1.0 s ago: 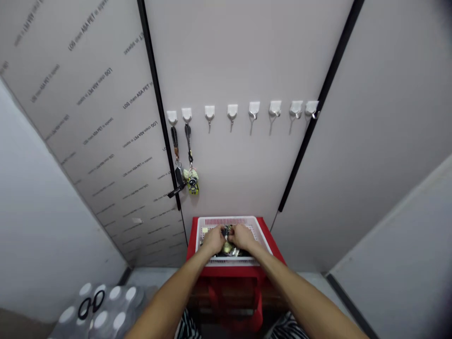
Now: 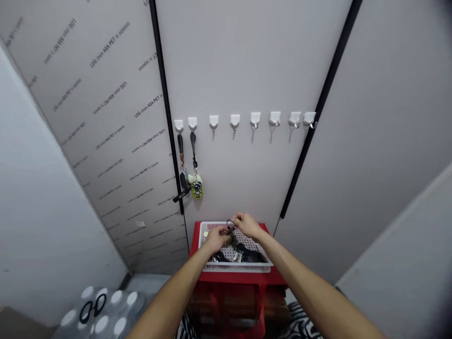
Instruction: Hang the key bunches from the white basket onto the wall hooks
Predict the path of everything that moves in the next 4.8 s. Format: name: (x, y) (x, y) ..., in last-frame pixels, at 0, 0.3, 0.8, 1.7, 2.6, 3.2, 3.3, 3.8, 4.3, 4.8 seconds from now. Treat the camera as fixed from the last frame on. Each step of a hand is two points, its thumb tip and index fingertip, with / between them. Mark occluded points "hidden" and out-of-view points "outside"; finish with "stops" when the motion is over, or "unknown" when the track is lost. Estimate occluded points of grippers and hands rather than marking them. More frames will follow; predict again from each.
brass key bunch on steel rings: (232, 235) (228, 217) (211, 164) (214, 153) stops
black key bunch with metal clip: hidden hidden hidden hidden (237, 247) (227, 239) (225, 240) (226, 230) (232, 200) (236, 153)
left hand: (228, 238)/(230, 232) (225, 210)/(228, 209) (208, 149)/(210, 154) (209, 135)/(212, 137) (231, 254)/(232, 245) (228, 232)/(226, 230) (228, 232)/(226, 230) (229, 225)/(225, 223) (229, 201)/(228, 198) (235, 157)/(238, 149)
right hand: (232, 219)/(232, 225) (230, 203)/(231, 207) (215, 148)/(214, 147) (214, 133)/(212, 133) (241, 248)/(237, 239) (234, 235)/(232, 234) (234, 234)/(232, 233) (231, 224)/(229, 223) (233, 189)/(231, 192) (235, 134)/(230, 140)

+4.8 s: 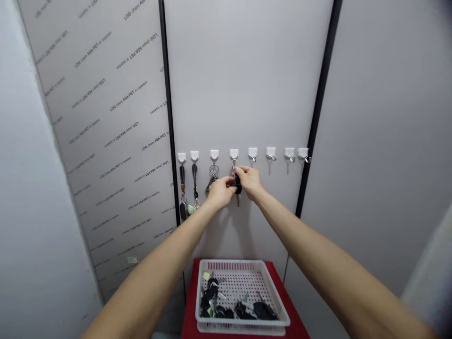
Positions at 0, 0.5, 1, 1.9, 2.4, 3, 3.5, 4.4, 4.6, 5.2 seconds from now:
compact black-headed key bunch: hidden hidden (250, 296) (234, 263) (253, 211) (255, 166) (252, 174) stops
black-headed keys on large ring: hidden hidden hidden hidden hidden hidden (227, 308) (231, 273) (235, 266) (262, 201)
left hand: (235, 190)/(238, 182) (219, 259)/(225, 249) (220, 294)/(221, 292) (233, 243)/(232, 244) (247, 212)/(251, 204) (252, 173)/(256, 162) (239, 237)/(246, 224) (230, 264)/(232, 263) (233, 255)/(235, 251) (259, 209)/(262, 202)
right hand: (234, 168)/(230, 172) (251, 232)/(246, 224) (257, 294)/(251, 291) (236, 260)/(234, 263) (255, 204)/(253, 207) (258, 157)/(255, 160) (264, 206)/(259, 200) (236, 267)/(231, 265) (236, 257)/(235, 262) (265, 191)/(263, 194)

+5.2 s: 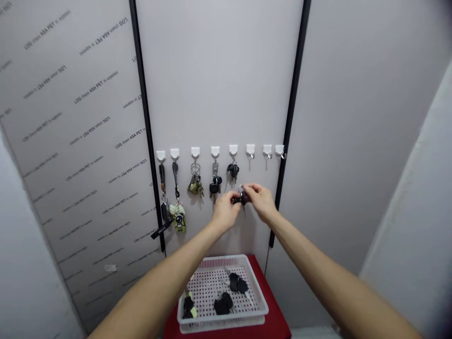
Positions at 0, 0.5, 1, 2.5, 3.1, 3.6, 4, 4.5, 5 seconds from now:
black-headed keys on large ring: (241, 198) (253, 166) (250, 172) stops
black-headed keys with long blades: (237, 283) (237, 283) (237, 283) (238, 247) (239, 232) (275, 163) (266, 173) stops
small black-headed key bunch: (223, 304) (223, 304) (223, 304) (223, 304) (223, 304) (223, 304) (223, 304) (210, 290) (211, 283)
left hand: (238, 205)/(241, 199) (251, 176)/(253, 165) (220, 271)/(224, 257) (234, 247)/(236, 249) (241, 219)/(243, 222) (273, 177)/(274, 165) (260, 198)/(260, 186) (198, 300)/(204, 290) (209, 289)/(213, 277)
right hand: (243, 187)/(242, 190) (255, 155)/(254, 157) (242, 254)/(237, 249) (236, 235)/(235, 236) (244, 223)/(242, 227) (279, 154)/(278, 158) (273, 165)/(268, 169) (219, 285)/(216, 280) (216, 290)/(208, 279)

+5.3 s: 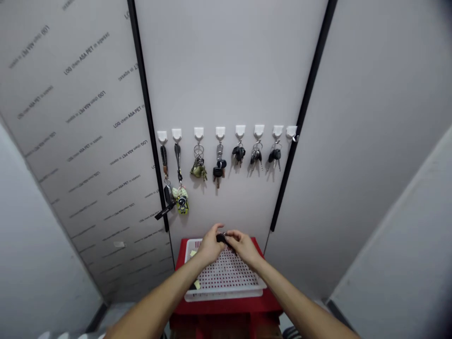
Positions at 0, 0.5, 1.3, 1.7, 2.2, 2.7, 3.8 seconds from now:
black car fob with brown braided strap: (167, 187) (167, 187) (167, 187) (167, 187) (167, 187) (167, 187) (164, 175)
key bunch with neon green tag and charm: (181, 200) (181, 200) (181, 200) (181, 200) (181, 200) (181, 200) (176, 177)
brass key bunch on steel rings: (198, 168) (198, 168) (198, 168) (198, 168) (198, 168) (198, 168) (197, 140)
black key bunch with metal clip: (219, 169) (219, 169) (219, 169) (219, 169) (219, 169) (219, 169) (207, 145)
small black-headed key bunch: (223, 239) (256, 199) (293, 150) (287, 157) stops
left hand: (221, 245)/(225, 226) (254, 203)/(248, 185) (277, 179)/(278, 173) (237, 209)/(238, 202) (216, 184)/(193, 149) (200, 176)/(178, 146) (169, 136)/(170, 137)
right hand: (226, 238)/(223, 236) (260, 199)/(259, 200) (299, 134)/(296, 137) (290, 181)/(290, 175) (237, 184)/(251, 152) (226, 171)/(239, 141) (199, 129)/(202, 125)

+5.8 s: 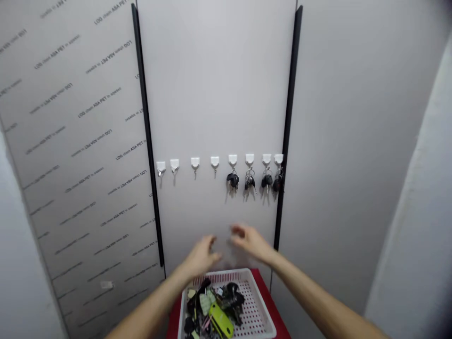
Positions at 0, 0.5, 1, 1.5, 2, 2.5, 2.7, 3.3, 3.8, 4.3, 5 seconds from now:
key bunch with neon green tag and charm: (215, 314) (215, 314) (215, 314) (215, 314) (215, 314) (215, 314) (215, 314) (215, 314) (213, 311) (212, 306) (203, 290)
compact black-headed key bunch: (232, 181) (236, 170) (237, 271) hidden hidden hidden hidden hidden hidden hidden hidden
black-headed keys on large ring: (249, 182) (265, 163) (242, 243) hidden hidden hidden hidden hidden hidden hidden hidden
black-headed keys with long blades: (266, 182) (266, 182) (266, 182) (272, 176) (258, 213) hidden hidden hidden hidden hidden hidden
small black-headed key bunch: (278, 183) (278, 183) (278, 183) (282, 176) (263, 217) hidden hidden hidden hidden hidden hidden
left hand: (219, 255)/(217, 239) (230, 166)/(233, 172) (233, 235)/(233, 240) (276, 182)/(273, 183) (260, 221)/(261, 224) (214, 209)/(218, 234) (200, 191)/(207, 218) (195, 260)/(197, 284) (206, 313)/(206, 300) (202, 295)/(205, 304) (199, 268)/(201, 277)

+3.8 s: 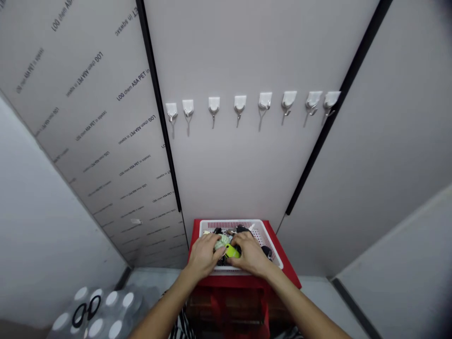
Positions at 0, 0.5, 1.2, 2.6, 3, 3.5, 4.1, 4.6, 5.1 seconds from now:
black car fob with brown braided strap: hidden hidden hidden (206, 239) (214, 239) (222, 239) (239, 239) (226, 235) (209, 208)
key bunch with neon green tag and charm: (228, 248) (228, 244) (222, 233) (172, 152) stops
left hand: (224, 249)/(223, 240) (221, 236)/(223, 243) (221, 215)/(221, 223) (159, 150)/(162, 147) (222, 243)/(226, 236) (223, 244)/(221, 236) (241, 254)/(244, 238) (232, 238)/(233, 227) (211, 189)/(213, 191)
right hand: (230, 257)/(231, 248) (235, 254)/(231, 244) (225, 216)/(222, 222) (202, 156)/(197, 153) (244, 234)/(240, 230) (245, 238)/(241, 234) (237, 217)/(234, 223) (229, 216)/(226, 215) (213, 195)/(210, 195)

